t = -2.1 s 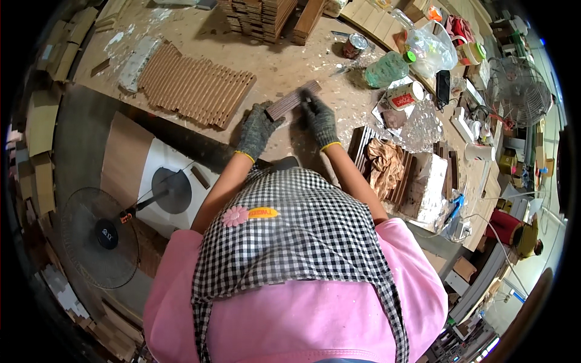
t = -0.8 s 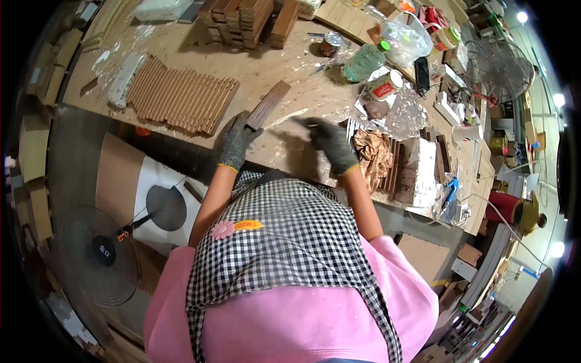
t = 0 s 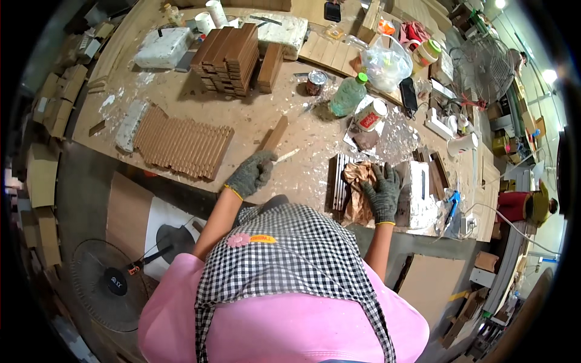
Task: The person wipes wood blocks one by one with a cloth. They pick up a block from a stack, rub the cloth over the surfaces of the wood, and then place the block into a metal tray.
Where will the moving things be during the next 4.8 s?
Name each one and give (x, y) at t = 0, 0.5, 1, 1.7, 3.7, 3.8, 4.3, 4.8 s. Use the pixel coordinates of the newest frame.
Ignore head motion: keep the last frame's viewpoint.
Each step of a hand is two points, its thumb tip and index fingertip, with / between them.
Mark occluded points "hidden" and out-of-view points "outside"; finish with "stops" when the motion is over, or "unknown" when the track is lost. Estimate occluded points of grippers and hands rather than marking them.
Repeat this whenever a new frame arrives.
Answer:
brown wood block: (273, 138) (305, 139) (274, 128) (232, 115) (288, 141) (275, 141) (257, 150) (262, 149)
stained tan cloth: (360, 191) (357, 189) (294, 160) (269, 106) (295, 195) (300, 181) (259, 156) (259, 163)
left hand: (265, 154)/(272, 161) (295, 156)/(303, 165) (277, 193)/(285, 183) (235, 146)/(233, 146) (284, 155)/(292, 155) (275, 164)/(276, 155) (246, 165)/(253, 165) (261, 170)/(254, 161)
right hand: (368, 183)/(379, 166) (371, 178)/(378, 162) (291, 140)/(300, 142) (259, 76)/(274, 84) (293, 179)/(283, 173) (305, 163)/(300, 154) (265, 165)/(257, 144) (270, 163)/(263, 147)

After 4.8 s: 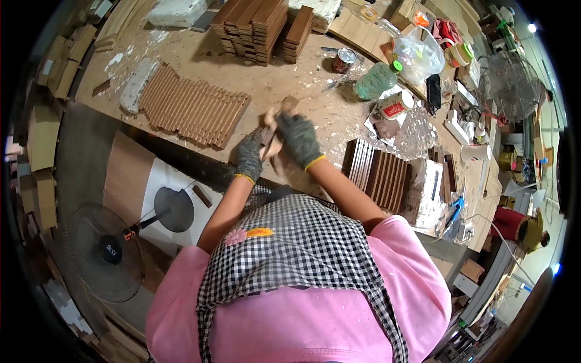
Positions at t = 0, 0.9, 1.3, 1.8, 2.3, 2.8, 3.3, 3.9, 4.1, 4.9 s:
brown wood block: (277, 121) (279, 124) (276, 124) (276, 120) (274, 127) (265, 133) (270, 130) (271, 130) (293, 120) (280, 126)
stained tan cloth: (273, 135) (391, 62) (426, 97) (405, 90) (407, 78) (282, 141) (291, 133) (294, 137) (260, 149) (294, 118)
green plastic bottle: (377, 81) (374, 83) (401, 74) (377, 83) (382, 85) stops
left hand: (273, 143)/(266, 132) (265, 137)/(268, 133) (268, 142)/(269, 136) (260, 134)/(264, 133) (248, 134)/(252, 133) (259, 139)/(261, 136) (264, 139)/(265, 135) (265, 140)/(262, 136) (254, 148)/(250, 140) (256, 128)/(266, 132)
right hand: (285, 137)/(279, 119) (382, 70)/(395, 59) (441, 87)/(439, 86) (420, 81)/(428, 78) (398, 75)/(414, 65) (270, 126)/(269, 122) (277, 122)/(279, 117) (273, 122)/(276, 118) (248, 137)/(248, 129) (292, 143)/(286, 117)

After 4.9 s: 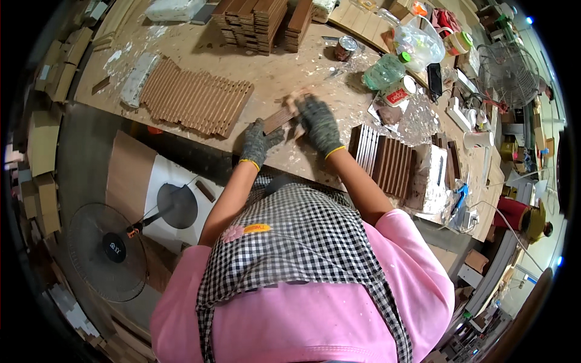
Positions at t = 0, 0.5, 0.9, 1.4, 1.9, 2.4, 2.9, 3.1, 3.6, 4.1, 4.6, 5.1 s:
brown wood block: (282, 115) (289, 108) (301, 107) (292, 114) (298, 116) (324, 91) (304, 95) (288, 63) (298, 10) stops
brown wood block: (353, 142) (353, 142) (353, 142) (353, 142) (353, 142) (353, 142) (353, 142) (353, 142) (353, 142) (353, 142) (348, 149) (345, 125)
stained tan cloth: (296, 106) (331, 115) (285, 132) (313, 107) (300, 124) (316, 121) (306, 127) (307, 146) (333, 134) (428, 152) (414, 157) (346, 156)
left hand: (258, 118)/(269, 122) (266, 127)/(265, 116) (269, 125)/(270, 118) (270, 119)/(272, 116) (283, 129)/(277, 117) (302, 130)/(306, 113) (297, 84)/(305, 85) (284, 37)/(287, 40) (308, 11)/outside (347, 77)/(344, 66) (353, 160)/(339, 152) (334, 146)/(336, 139)
right hand: (296, 132)/(289, 105) (333, 113)/(332, 105) (292, 132)/(287, 111) (319, 118)/(317, 97) (310, 126)/(306, 104) (316, 120)/(308, 118) (315, 120)/(308, 121) (322, 139)/(314, 139) (348, 126)/(337, 125) (439, 154)/(432, 146) (426, 157)/(424, 150) (359, 158)/(365, 144)

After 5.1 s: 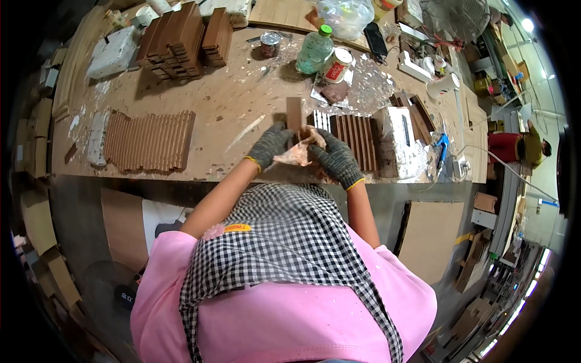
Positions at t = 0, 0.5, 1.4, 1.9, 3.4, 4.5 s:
brown wood block: (294, 119) (228, 129) (224, 127) (222, 140) (220, 129) (223, 124)
stained tan cloth: (300, 150) (229, 140) (213, 140) (229, 117) (239, 102) (254, 91)
left hand: (290, 142)/(291, 135) (235, 160)/(230, 140) (210, 151)/(216, 149) (209, 153)/(217, 149) (206, 144)/(217, 140) (231, 144)/(224, 140)
right hand: (313, 148)/(317, 132) (243, 157)/(234, 133) (224, 151)/(211, 136) (236, 138)/(223, 119) (240, 122)/(234, 103) (249, 78)/(251, 73)

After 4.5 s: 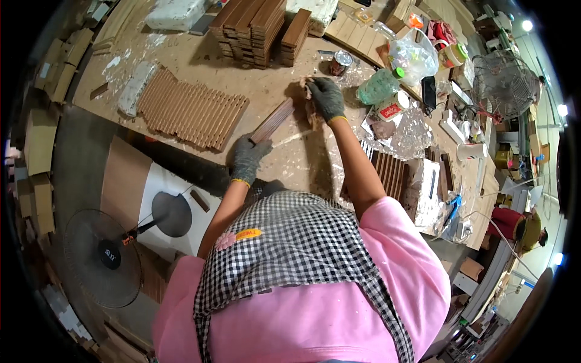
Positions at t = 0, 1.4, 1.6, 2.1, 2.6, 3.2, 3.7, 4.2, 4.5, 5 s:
stained tan cloth: (310, 100) (371, 177) stops
thin metal scraper blade: (435, 181) (414, 139) (300, 119) (292, 108) (292, 108) (292, 106) (288, 109) stops
left hand: (271, 142)/(265, 135) (257, 135)/(258, 132) (254, 136)/(255, 133) (258, 135)/(258, 133) stops
right hand: (311, 86)/(312, 82) (410, 147)/(408, 149) (301, 119)/(304, 119) (292, 107)/(294, 101) (292, 107)/(294, 100) (291, 106)/(293, 98) (288, 113)/(288, 108) (290, 111)/(288, 103) stops

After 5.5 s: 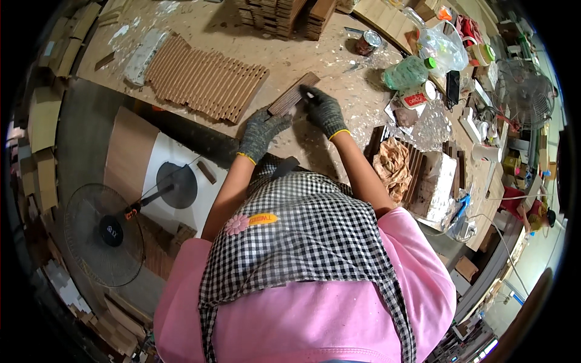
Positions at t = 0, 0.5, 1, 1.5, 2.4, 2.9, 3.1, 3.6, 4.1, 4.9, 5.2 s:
brown wood block: (292, 94) (293, 94) (295, 94) (294, 93) (293, 95) (294, 93) (293, 93) (289, 94) (294, 92) (302, 102) (304, 109)
stained tan cloth: (394, 168) (394, 168) (394, 168) (394, 168) (394, 168) (394, 168) (394, 168) (394, 168) (394, 168) (278, 126) (357, 79)
thin metal scraper blade: (303, 93) (282, 110) (280, 111) (278, 112) (308, 94) (315, 97) (282, 121) (417, 122) (458, 186) (463, 189) (463, 189)
left hand: (280, 120)/(282, 114) (279, 120)/(280, 115) (277, 124)/(278, 118) (276, 122)/(279, 118) (263, 105)/(278, 108) (268, 103)/(275, 105) (272, 104)/(273, 107) (252, 101)/(271, 106) (274, 106)/(278, 108) (281, 129)/(275, 118) (288, 127)/(287, 118)
right hand: (305, 101)/(300, 90) (291, 121)/(284, 107) (292, 129)/(283, 108) (290, 127)/(280, 109) (305, 110)/(302, 92) (314, 106)/(312, 94) (299, 134)/(291, 113) (403, 130)/(404, 126) (435, 175)/(440, 173) (282, 119)/(285, 111) (359, 76)/(363, 68)

